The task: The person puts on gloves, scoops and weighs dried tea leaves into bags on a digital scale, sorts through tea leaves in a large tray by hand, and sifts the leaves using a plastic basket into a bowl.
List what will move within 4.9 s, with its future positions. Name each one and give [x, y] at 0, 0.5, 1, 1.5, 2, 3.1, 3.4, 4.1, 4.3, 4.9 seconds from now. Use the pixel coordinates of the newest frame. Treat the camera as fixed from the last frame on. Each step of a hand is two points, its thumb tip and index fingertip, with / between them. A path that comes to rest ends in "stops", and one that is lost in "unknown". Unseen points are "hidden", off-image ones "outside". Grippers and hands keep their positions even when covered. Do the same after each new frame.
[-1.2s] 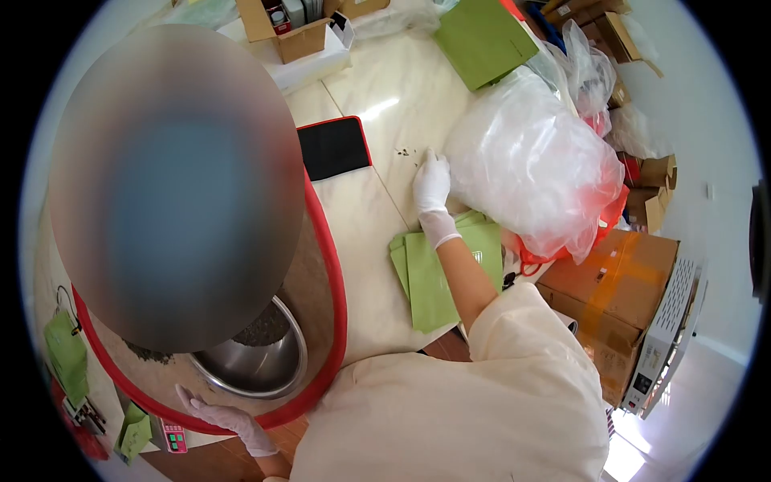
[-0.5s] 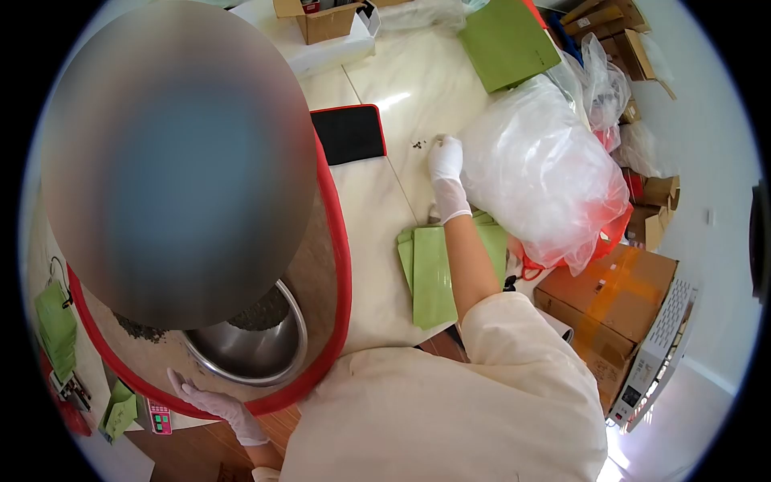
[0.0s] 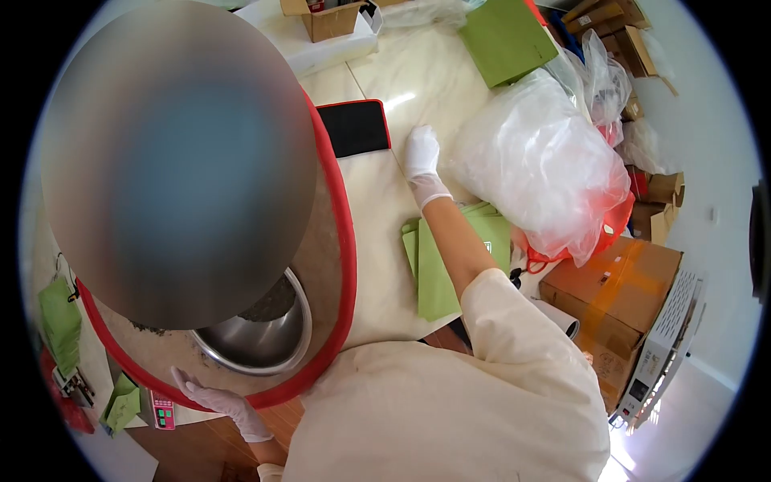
small dark tea leaf crumbs: [422, 141] [422, 141] [421, 139] [421, 138] [430, 151] [388, 272] [384, 288] [368, 326] [358, 338] [334, 363]
left hand: [185, 386]/[172, 369] [171, 416]/[158, 393] [174, 407]/[161, 385] [183, 400]/[171, 376] [176, 405]/[163, 372] [377, 255]/[400, 245] [377, 277]/[397, 268] [359, 324]/[376, 314] [347, 341]/[367, 330] [323, 386]/[346, 365]
right hand: [418, 136]/[416, 137] [433, 147]/[435, 144] [427, 139]/[422, 137] [421, 152]/[419, 150] [430, 157]/[433, 157] [419, 157]/[425, 157] [424, 162]/[425, 162] [396, 279]/[399, 275] [386, 275]/[389, 274] [364, 357]/[358, 349]

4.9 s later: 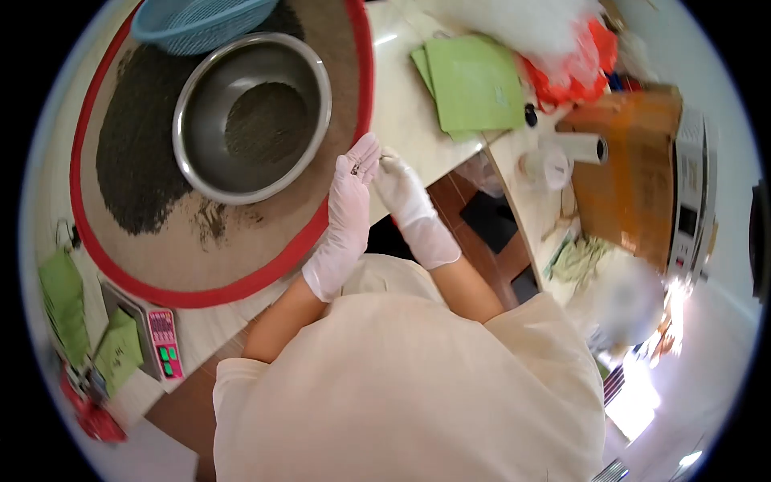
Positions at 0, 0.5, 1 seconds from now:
small dark tea leaf crumbs: [355, 169] [422, 225] hidden
left hand: [345, 154]/[372, 139] [435, 249]/[439, 189] [366, 255]/[361, 210]
right hand: [390, 154]/[382, 146] [425, 211]/[414, 190] [503, 189]/[500, 180]

